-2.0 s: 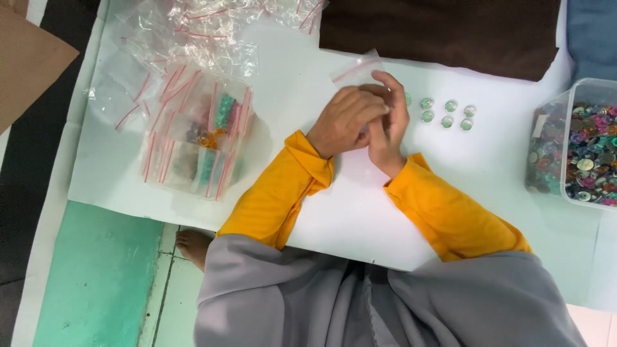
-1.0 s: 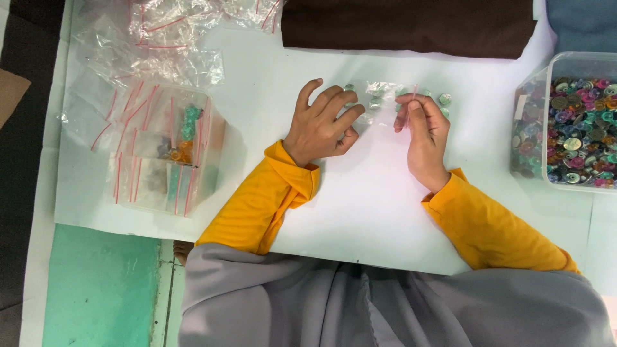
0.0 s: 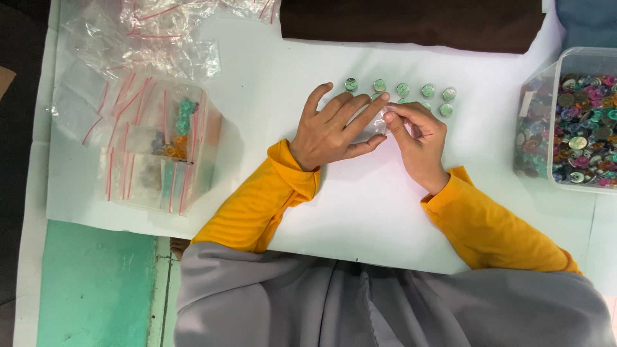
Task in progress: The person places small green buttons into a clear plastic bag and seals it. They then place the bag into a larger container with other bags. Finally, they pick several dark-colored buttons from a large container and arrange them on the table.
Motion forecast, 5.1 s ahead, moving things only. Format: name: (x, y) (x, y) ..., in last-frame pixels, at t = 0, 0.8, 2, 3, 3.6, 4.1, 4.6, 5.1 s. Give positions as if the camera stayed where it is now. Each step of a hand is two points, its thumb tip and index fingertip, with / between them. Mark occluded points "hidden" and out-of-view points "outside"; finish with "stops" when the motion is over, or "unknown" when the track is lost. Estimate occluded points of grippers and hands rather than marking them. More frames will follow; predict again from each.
small clear zip bag with red seal: (377, 121) (371, 117) (373, 121) (376, 127) (372, 123) (361, 129) (366, 106) (381, 89)
left hand: (385, 132)/(386, 99) (382, 123)/(383, 88) (384, 128)/(389, 97) (384, 135)/(393, 104) (376, 129)/(380, 109) (376, 135)/(379, 111) (345, 101)/(344, 83) (367, 110)/(351, 71)
right hand: (388, 114)/(385, 110) (386, 114)/(389, 115) (393, 120)/(388, 124) (380, 130)/(384, 126) (388, 123)/(406, 117) (371, 154)/(363, 140) (389, 124)/(384, 120) (391, 125)/(397, 102)

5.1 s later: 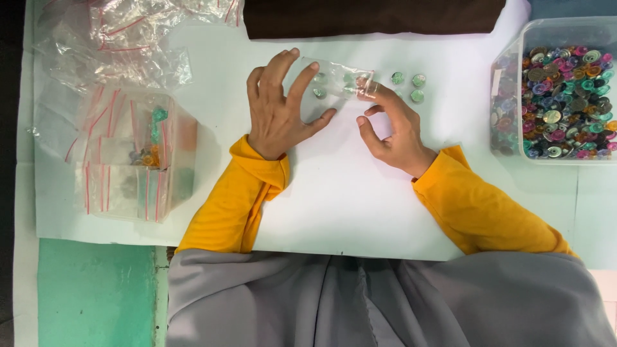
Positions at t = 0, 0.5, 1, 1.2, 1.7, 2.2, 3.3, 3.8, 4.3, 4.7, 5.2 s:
small clear zip bag with red seal: (345, 81) (332, 108) (272, 62) (284, 69) (318, 100) (311, 92) (311, 85) (309, 86) (316, 94) (321, 106) (315, 101)
small green button: (321, 78) (321, 78) (315, 83) (318, 100) hidden hidden hidden hidden hidden hidden hidden
small green button: (373, 95) (373, 95) hidden hidden hidden hidden hidden (333, 95) (342, 104) (330, 108) hidden
left hand: (337, 103)/(314, 65) (343, 113)/(337, 91) (294, 63)/(259, 26) (306, 74)/(276, 34) (342, 115)/(328, 70) (333, 109)/(317, 60) (328, 98)/(313, 53) (328, 97)/(307, 54) (336, 109)/(316, 62) (343, 121)/(329, 77) (335, 113)/(319, 72)
right hand: (360, 115)/(362, 93) (337, 148)/(331, 121) (321, 90)/(311, 88) (324, 105)/(314, 105) (332, 102)/(329, 100) (349, 94)/(337, 89) (325, 96)/(328, 89) (333, 96)/(330, 87) (337, 110)/(337, 99) (332, 117)/(327, 102) (328, 101)/(318, 90)

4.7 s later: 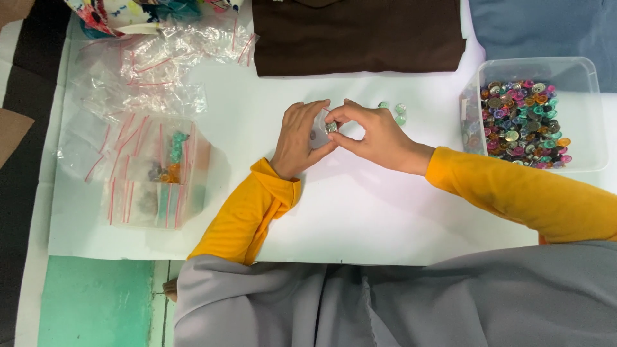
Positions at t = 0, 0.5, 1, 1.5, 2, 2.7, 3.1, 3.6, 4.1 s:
small clear zip bag with red seal: (321, 128) (316, 124) (319, 124) (321, 126) (325, 129) (325, 135) stops
small green button: (384, 105) hidden hidden hidden hidden hidden (377, 122) (353, 122) hidden
left hand: (340, 140)/(328, 104) (334, 133)/(319, 100) (336, 136)/(321, 100) (338, 138)/(324, 102) (339, 144)/(328, 106) (342, 144)/(325, 108) (345, 149)/(330, 111) stops
right hand: (332, 135)/(328, 122) (328, 121)/(320, 112) (364, 127)/(352, 115) (359, 121)/(354, 116) (359, 122)/(354, 112) (363, 102)/(353, 91) (385, 126)/(378, 121) (355, 126)/(344, 117) (399, 123)/(396, 100)

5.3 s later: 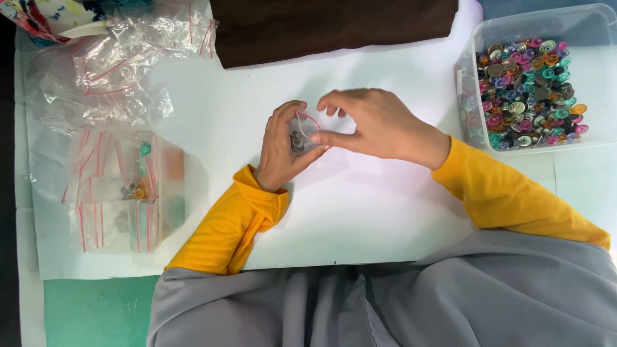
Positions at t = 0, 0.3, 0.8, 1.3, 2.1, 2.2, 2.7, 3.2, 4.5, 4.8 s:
small clear zip bag with red seal: (303, 133) (309, 117) (321, 105) (319, 105) (323, 109) (326, 110) (334, 112) (335, 116) (337, 111) (338, 111)
left hand: (328, 145)/(303, 107) (328, 145)/(292, 99) (313, 120)/(313, 112) (326, 132)/(321, 125) (317, 126)/(321, 132) (317, 126)/(318, 135) (323, 128)/(326, 125) (320, 127)/(323, 121) (326, 136)/(326, 129) (329, 143)/(326, 139)
right hand: (315, 140)/(324, 114) (326, 118)/(333, 123) (327, 113)/(330, 111) (326, 111)/(330, 108) (327, 118)/(319, 117) (328, 119)/(320, 116) (332, 116)/(331, 119) (331, 122)/(328, 114) (327, 118)/(327, 117) (324, 115)/(326, 114)

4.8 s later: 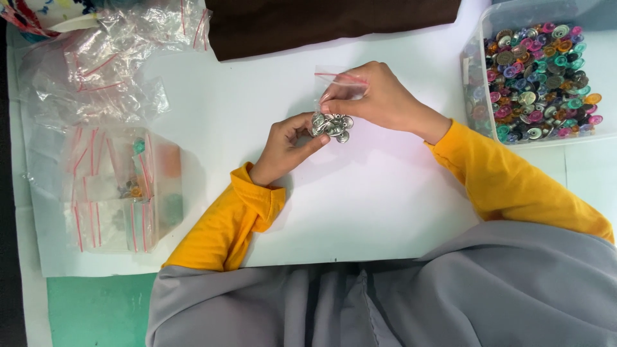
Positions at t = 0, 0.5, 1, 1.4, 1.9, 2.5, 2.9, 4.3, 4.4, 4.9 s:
small clear zip bag with red seal: (336, 103) (318, 99) (319, 108) (321, 109) (318, 87) (310, 95) (323, 114) stops
left hand: (328, 137)/(325, 133) (322, 129)/(319, 114) (326, 134)/(321, 112) (327, 135)/(321, 113) (313, 119)/(319, 111) (315, 121)/(315, 118) (322, 128)/(315, 127) (325, 132)/(318, 123) (323, 130)/(321, 129) (320, 127)/(321, 128)

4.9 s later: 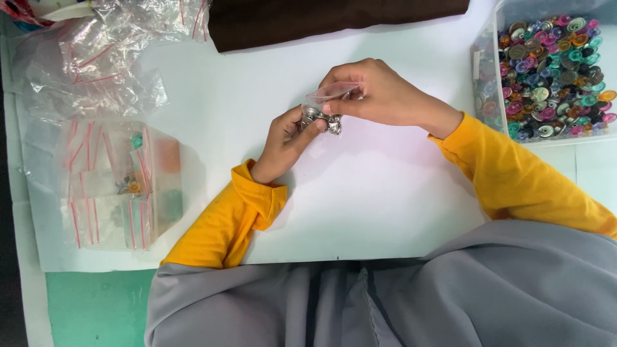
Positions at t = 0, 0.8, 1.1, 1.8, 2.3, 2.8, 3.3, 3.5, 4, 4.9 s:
small clear zip bag with red seal: (328, 106) (310, 87) (318, 86) (325, 116) (320, 115) (324, 115) (321, 119) (324, 123) (321, 123) (201, 164)
left hand: (323, 123)/(324, 123) (316, 115)/(319, 105) (310, 110)/(317, 97) (308, 107)/(314, 108) (293, 101)/(299, 104) (293, 99)/(294, 107) (298, 102)/(302, 109) (301, 104)/(304, 111) (309, 108)/(308, 106) (211, 184)/(193, 170)
right hand: (323, 107)/(322, 103) (328, 118)/(315, 94) (329, 101)/(321, 90) (332, 118)/(320, 116) (328, 90)/(331, 83) (330, 89)/(335, 94) (324, 98)/(337, 101) (319, 102)/(326, 104) (315, 104)/(318, 105) (207, 156)/(195, 156)

